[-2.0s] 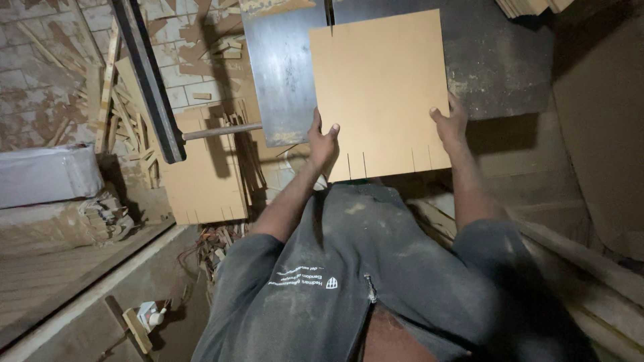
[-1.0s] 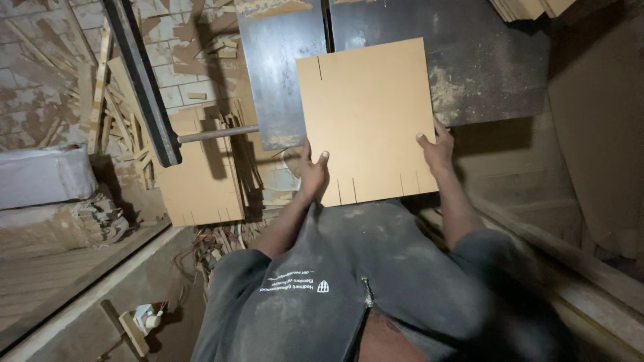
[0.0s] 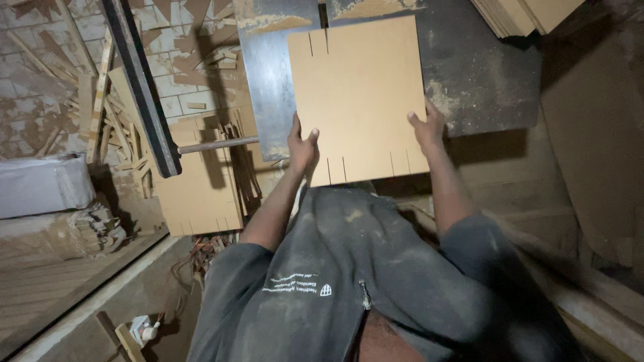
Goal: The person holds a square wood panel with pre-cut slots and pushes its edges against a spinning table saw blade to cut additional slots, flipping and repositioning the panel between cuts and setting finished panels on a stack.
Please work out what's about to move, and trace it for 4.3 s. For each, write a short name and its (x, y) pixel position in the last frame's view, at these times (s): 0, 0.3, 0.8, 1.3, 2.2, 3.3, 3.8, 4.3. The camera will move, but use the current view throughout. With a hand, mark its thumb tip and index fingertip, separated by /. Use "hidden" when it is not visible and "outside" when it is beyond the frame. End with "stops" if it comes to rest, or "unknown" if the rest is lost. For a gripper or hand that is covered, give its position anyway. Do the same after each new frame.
square slotted wood panel: (358, 101) (348, 144) (308, 141) (305, 124) (301, 146) (289, 116) (294, 116) (310, 149)
left hand: (319, 124)/(303, 99) (306, 167)/(297, 153) (271, 167)/(254, 146) (269, 150)/(248, 128) (263, 172)/(245, 151) (252, 142)/(232, 119) (291, 163)/(280, 149) (245, 139)/(213, 116)
right hand: (404, 108)/(416, 86) (393, 155)/(404, 135) (356, 151)/(366, 129) (354, 133)/(362, 111) (349, 153)/(359, 132) (337, 122)/(349, 100) (352, 133)/(347, 102) (348, 151)/(318, 142)

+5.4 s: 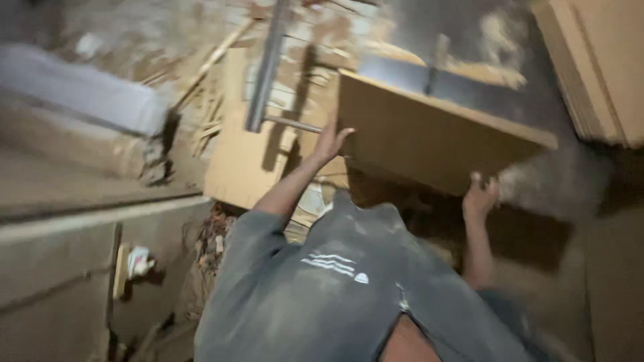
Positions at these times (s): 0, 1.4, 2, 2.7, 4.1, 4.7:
square slotted wood panel: (428, 136) (476, 150) (445, 161) (451, 131) (397, 132) (378, 128)
left hand: (351, 125)/(343, 101) (431, 133)/(429, 108) (397, 148)/(387, 124) (407, 115)/(402, 88) (352, 118)/(346, 93) (332, 115)/(328, 91)
right hand: (472, 167)/(479, 165) (525, 168)/(548, 158) (497, 182)/(513, 170) (502, 147)/(522, 137) (450, 150)/(465, 135) (430, 146)/(445, 131)

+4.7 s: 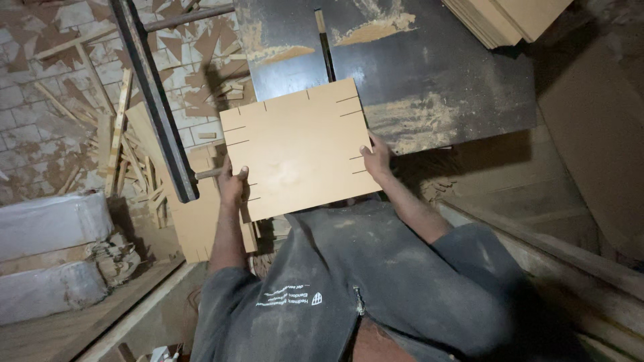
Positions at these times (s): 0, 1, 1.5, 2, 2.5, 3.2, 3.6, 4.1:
square slotted wood panel: (300, 149) (281, 165) (326, 140) (375, 138) (371, 126) (395, 148) (399, 130) (396, 106)
left hand: (250, 161)/(232, 139) (266, 185)/(265, 167) (247, 158)/(163, 184) (282, 139)/(269, 114) (291, 140)/(264, 112) (342, 154)/(329, 130) (348, 135)/(334, 114) (346, 109)/(332, 89)
right hand: (357, 140)/(364, 118) (299, 160)/(284, 137) (406, 114)/(408, 99) (406, 124)/(409, 110) (418, 115)/(429, 97) (445, 142)/(457, 122) (449, 122)/(464, 103) (444, 97)/(458, 77)

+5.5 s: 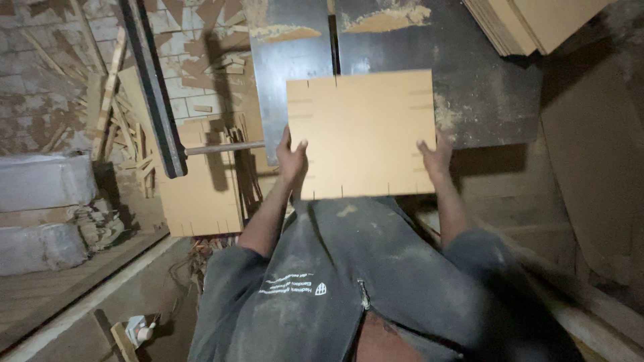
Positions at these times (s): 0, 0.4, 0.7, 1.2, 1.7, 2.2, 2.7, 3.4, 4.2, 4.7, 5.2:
square slotted wood panel: (362, 135) (320, 139) (318, 131) (318, 128) (292, 139) (293, 128) (258, 196) (195, 190) stops
square wood panel: (556, 19) (556, 19) (556, 19) (556, 19) (556, 19) (556, 19) hidden hidden hidden hidden (564, 65)
left hand: (309, 133)/(294, 108) (267, 142)/(250, 123) (264, 135)/(245, 111) (261, 133)/(242, 109) (236, 146)/(218, 123) (235, 138)/(221, 117) (192, 255)/(182, 255) (163, 281)/(155, 287) outside outside (414, 228)/(414, 208)
right hand: (412, 133)/(431, 112) (377, 140)/(386, 117) (372, 130)/(385, 108) (370, 133)/(383, 110) (349, 140)/(357, 118) (348, 129)/(357, 106) (288, 188)/(278, 171) (179, 209)/(173, 191) (482, 109)/(503, 101) unknown

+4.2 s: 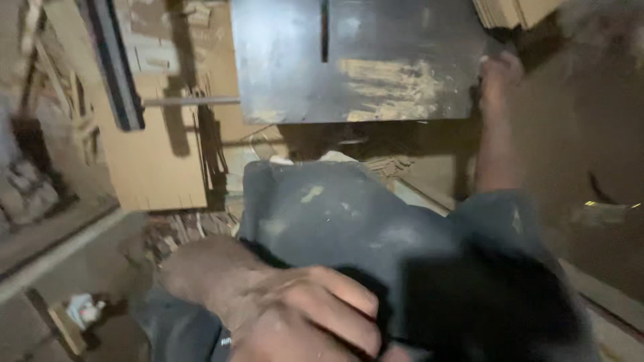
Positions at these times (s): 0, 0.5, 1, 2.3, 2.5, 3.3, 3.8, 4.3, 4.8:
square wood panel: hidden hidden (575, 11) (411, 90) (407, 78) (363, 70) (361, 56) (359, 56) (346, 118)
left hand: outside (567, 271)/(557, 289) (430, 157)/(431, 135) (376, 68)/(372, 64) (341, 73)/(341, 62) (271, 71)/(258, 34) (272, 55)/(259, 21) (283, 58)/(257, 19) (297, 115)/(282, 86)

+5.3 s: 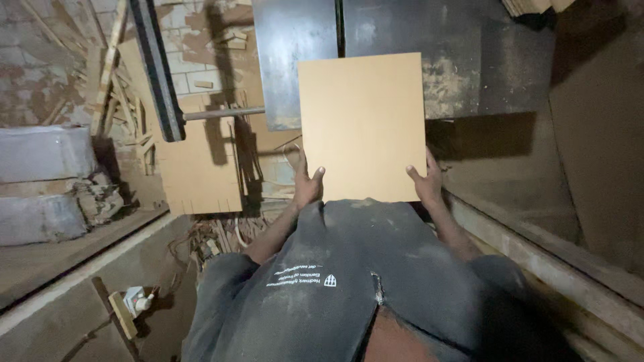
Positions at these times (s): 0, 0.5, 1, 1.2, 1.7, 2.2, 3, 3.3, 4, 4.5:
square wood panel: (363, 129) (388, 107) (386, 85) (386, 71) (384, 64) (372, 113) (367, 67) (367, 96) (321, 101) (313, 66)
left hand: (323, 167)/(306, 143) (346, 148)/(329, 122) (344, 124)/(325, 101) (344, 111)/(324, 84) (344, 99)/(323, 72) (332, 153)/(316, 133) (332, 101)/(309, 74) (328, 130)/(307, 106) (284, 140)/(268, 115) (275, 106)/(255, 78)
right hand: (406, 162)/(423, 139) (429, 141)/(445, 116) (427, 118)/(443, 94) (426, 106)/(441, 80) (425, 100)/(440, 73) (416, 147)/(430, 123) (410, 98)/(427, 70) (410, 133)/(425, 106) (369, 135)/(380, 110) (360, 101)/(373, 76)

